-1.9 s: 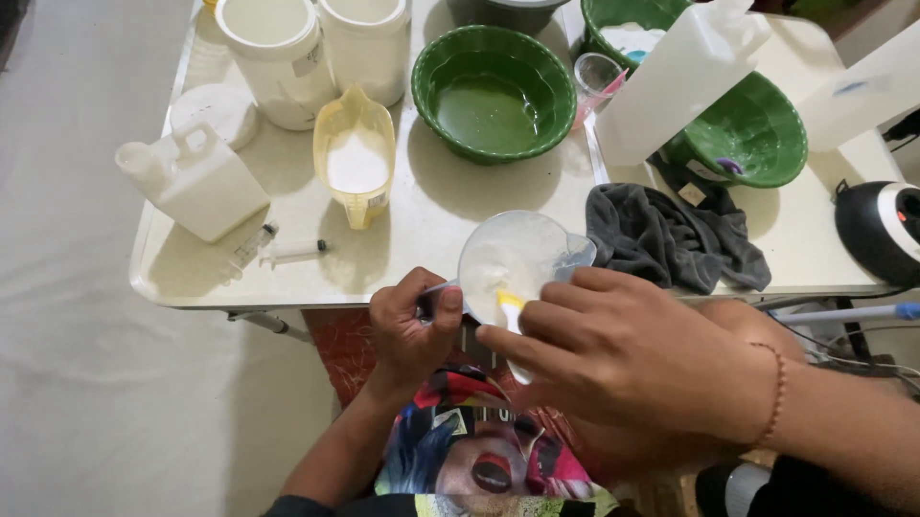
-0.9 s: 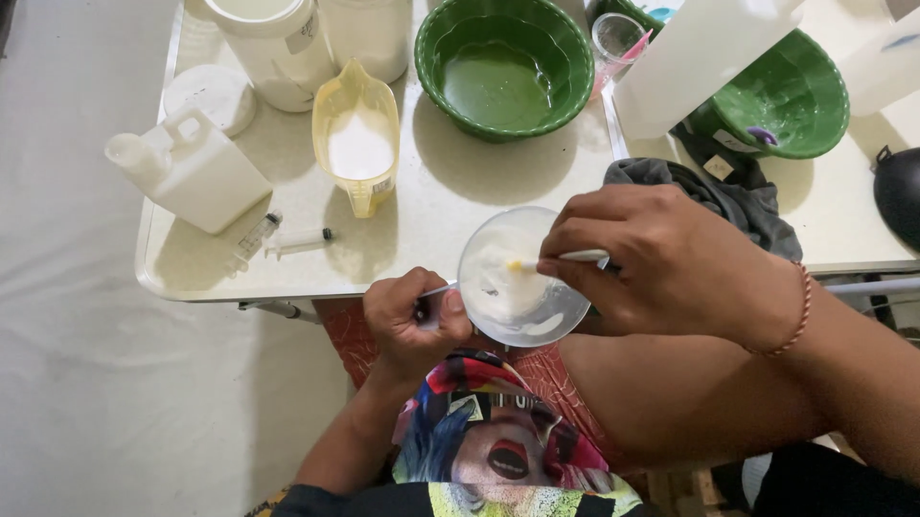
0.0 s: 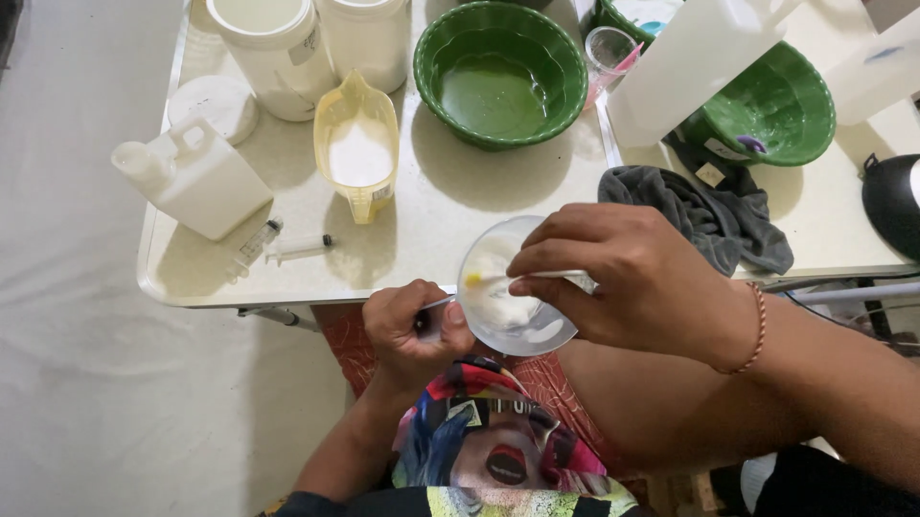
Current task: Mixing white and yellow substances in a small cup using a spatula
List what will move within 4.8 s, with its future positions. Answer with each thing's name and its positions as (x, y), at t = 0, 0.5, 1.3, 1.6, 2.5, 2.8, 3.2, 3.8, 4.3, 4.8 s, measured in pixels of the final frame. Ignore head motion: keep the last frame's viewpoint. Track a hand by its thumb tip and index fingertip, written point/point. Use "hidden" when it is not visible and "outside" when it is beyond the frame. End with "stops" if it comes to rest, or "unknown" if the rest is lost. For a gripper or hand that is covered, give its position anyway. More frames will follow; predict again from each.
white spatula with yellow head: (529, 276) (549, 273) (540, 293) (551, 265) (557, 264) (531, 279) (541, 268) (535, 298) (534, 272) (557, 276)
left hand: (455, 304)/(434, 321) (454, 304)/(431, 323) (461, 302)/(444, 317) (464, 302)/(447, 317) (467, 310)/(445, 328) (467, 309)/(453, 322) stops
right hand: (511, 284)/(515, 275) (519, 272)/(534, 274) (521, 281)/(530, 279) (531, 256)/(543, 258) (529, 265)/(547, 268) (511, 286)/(523, 280) (517, 272)/(535, 272) (513, 298)/(526, 293) (510, 279)/(524, 275) (526, 272)/(545, 279)

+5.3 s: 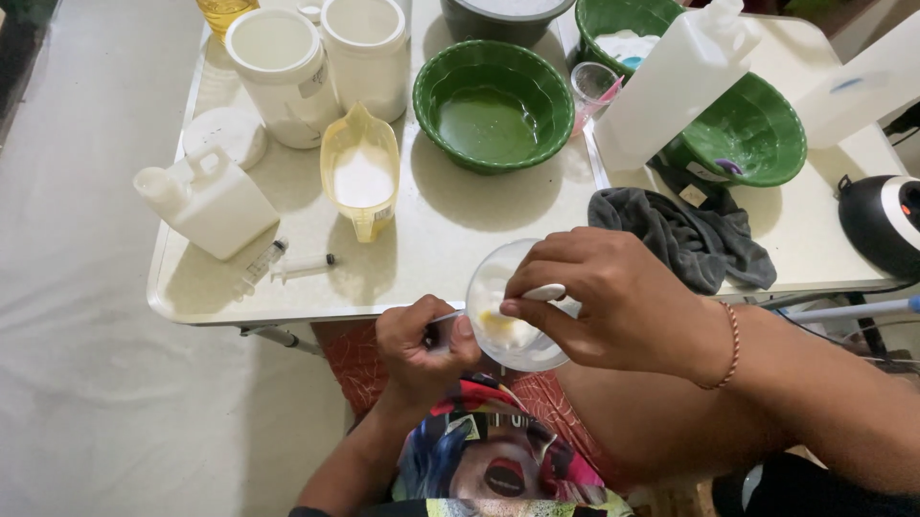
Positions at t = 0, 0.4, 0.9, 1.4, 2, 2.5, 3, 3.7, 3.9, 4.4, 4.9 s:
clear plastic measuring cup with white paste: (525, 306) (516, 299) (513, 294) (508, 290) (513, 293) (514, 300) (509, 290) (511, 287) (515, 291) stops
white spatula with yellow head: (523, 303) (521, 286) (537, 283) (526, 284) (525, 274) (540, 300) (540, 291) (515, 316) (525, 322) (524, 297) (525, 301)
left hand: (465, 321)/(450, 332) (458, 316)/(441, 333) (456, 310)/(440, 329) (450, 308)/(438, 326) (465, 312)/(448, 328) (472, 321)/(458, 331) (459, 318)/(444, 331) (463, 317)/(447, 332) stops
right hand: (504, 302)/(517, 298) (502, 291)/(515, 286) (507, 279)/(523, 282) (511, 297)/(517, 288) (521, 295)/(528, 285) (530, 305)/(548, 310) (532, 287)/(529, 286) (508, 334)/(489, 314) (517, 337)/(499, 321) (517, 309)/(499, 286) (518, 318)/(504, 297)

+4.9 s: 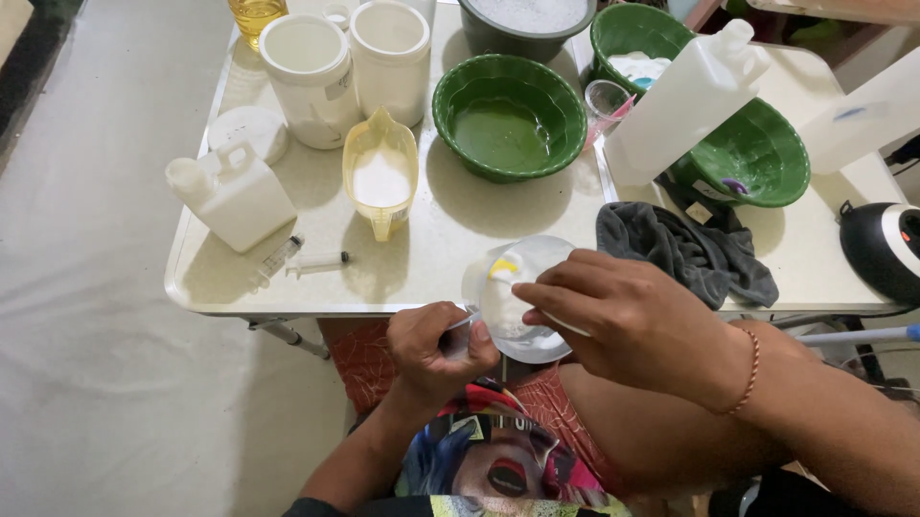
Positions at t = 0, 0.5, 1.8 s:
left hand: (478, 322)/(463, 334) (479, 321)/(462, 338) (464, 310)/(449, 326)
right hand: (531, 320)/(519, 298) (531, 319)/(526, 307) (539, 304)/(552, 300)

